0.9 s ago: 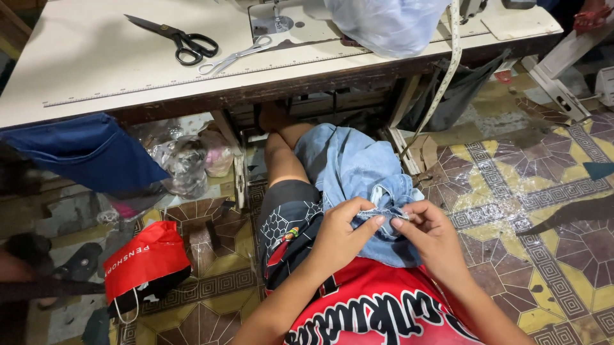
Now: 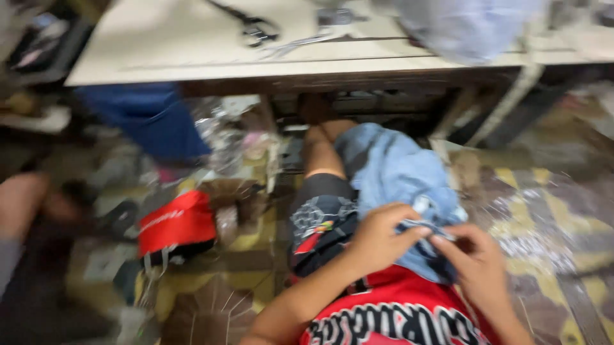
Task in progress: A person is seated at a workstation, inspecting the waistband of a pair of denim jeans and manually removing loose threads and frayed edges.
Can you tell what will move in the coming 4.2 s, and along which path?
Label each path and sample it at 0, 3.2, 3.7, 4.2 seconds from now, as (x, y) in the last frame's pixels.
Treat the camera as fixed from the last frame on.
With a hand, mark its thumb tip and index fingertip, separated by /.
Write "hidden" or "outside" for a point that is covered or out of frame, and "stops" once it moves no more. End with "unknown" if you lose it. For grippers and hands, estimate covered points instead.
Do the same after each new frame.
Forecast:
light blue denim jeans: (401, 192) (365, 189) (367, 188) (375, 212)
left hand: (426, 228)/(421, 221) (416, 235)/(420, 225) (419, 235)/(424, 226) (374, 194)/(379, 187)

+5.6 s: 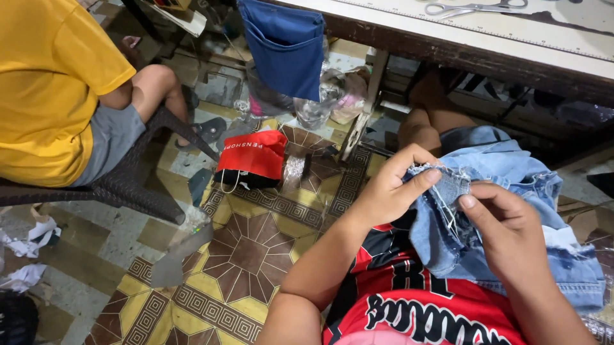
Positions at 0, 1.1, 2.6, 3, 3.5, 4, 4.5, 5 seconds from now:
light blue denim jeans: (494, 206) (493, 209) (514, 204) stops
left hand: (435, 173)/(439, 168) (437, 177)/(441, 173) (510, 157)/(512, 164) (508, 158)/(509, 166) (509, 159)/(511, 166) (504, 162)/(504, 166) stops
right hand: (464, 201)/(462, 195) (466, 199)/(464, 198) (535, 183)/(530, 185) (534, 183)/(526, 187) (533, 184)/(523, 189) (525, 190)/(523, 188) (525, 191)/(516, 190) (524, 190)/(517, 191)

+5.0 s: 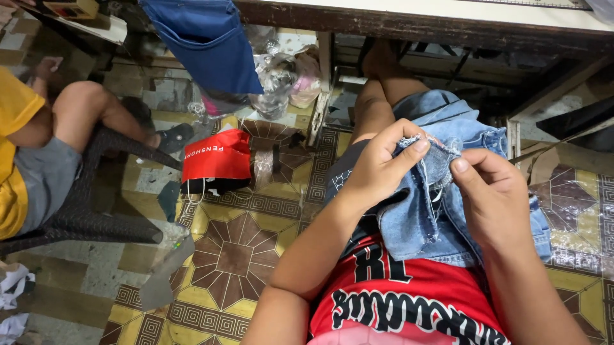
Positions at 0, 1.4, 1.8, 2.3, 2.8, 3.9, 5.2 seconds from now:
light blue denim jeans: (446, 183) (445, 183) (444, 183) (444, 182) (444, 183) (451, 176) (463, 174)
left hand: (426, 141)/(430, 144) (423, 142)/(426, 147) (424, 144)/(427, 148) (426, 148)/(431, 153) (424, 150)/(427, 149) (439, 183)/(449, 165) (466, 191)/(460, 186)
right hand: (456, 162)/(452, 164) (454, 163)/(451, 165) (454, 164)/(451, 166) (456, 165)/(451, 166) (457, 165)/(452, 166) (457, 190)/(461, 186) (483, 208)/(501, 204)

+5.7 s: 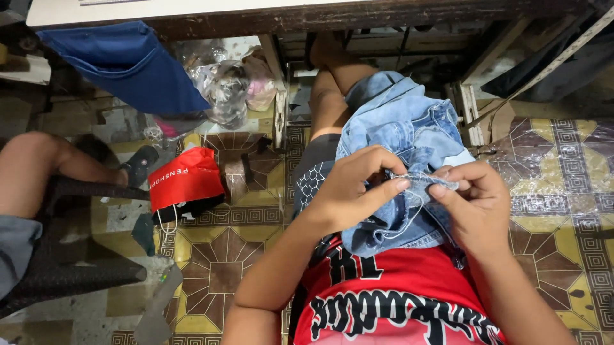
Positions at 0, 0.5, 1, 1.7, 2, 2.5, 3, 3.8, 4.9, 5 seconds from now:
light blue denim jeans: (408, 158) (404, 159) (395, 160) (387, 164) (382, 164) (388, 162) (401, 160) (409, 163) (382, 204) (385, 203)
gray and red plastic bag: hidden hidden hidden hidden hidden hidden hidden (92, 76) outside outside
left hand: (403, 183)/(400, 175) (402, 200)/(400, 165) (388, 181)/(393, 170) (365, 179)/(383, 172) (392, 198)/(391, 180) (385, 183)/(391, 166) (377, 183)/(377, 179) (338, 167)/(291, 142) outside outside
right hand: (433, 188)/(447, 180) (431, 187)/(446, 176) (425, 191)/(439, 179) (421, 191)/(435, 180) (422, 190)/(437, 179) (418, 189)/(433, 177) (415, 198)/(431, 191) (415, 196)/(428, 190) (408, 180)/(420, 173) (411, 176)/(422, 171)

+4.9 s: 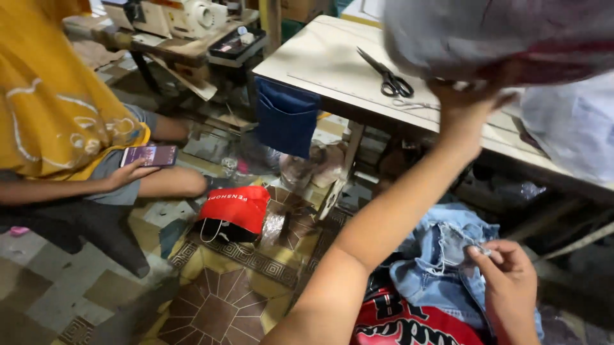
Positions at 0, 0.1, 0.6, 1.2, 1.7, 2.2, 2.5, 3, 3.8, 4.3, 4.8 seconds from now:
light blue denim jeans: (446, 264) (447, 265) (473, 255) (464, 231) (468, 230) (466, 242) (461, 248) (464, 236) (476, 240) (482, 243) (467, 253)
gray and red plastic bag: (499, 36) (515, 29) hidden hidden hidden hidden hidden hidden hidden hidden hidden
left hand: (519, 90)/(476, 76) (558, 94)/(548, 84) (492, 265)/(498, 220) (477, 242)/(469, 231) (475, 234)/(469, 228) (465, 218)/(461, 225) (462, 217)/(459, 224) (461, 245)/(468, 242) (483, 215)/(487, 217) (471, 201)/(477, 200) (443, 271)/(450, 267)
right hand: (473, 250)/(484, 248) (475, 250)/(485, 249) (525, 252)/(538, 250) (489, 252)/(505, 248) (490, 254)/(502, 245) (486, 249)/(497, 242) (486, 249)/(496, 239) (489, 278)/(498, 268) (475, 263)/(487, 251) (482, 256)/(485, 256) (460, 295)/(459, 289)

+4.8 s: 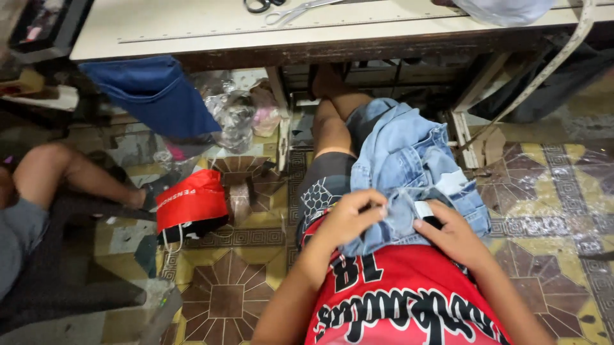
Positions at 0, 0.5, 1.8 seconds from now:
left hand: (387, 212)/(393, 205) (378, 199)/(377, 195) (379, 191)/(378, 185)

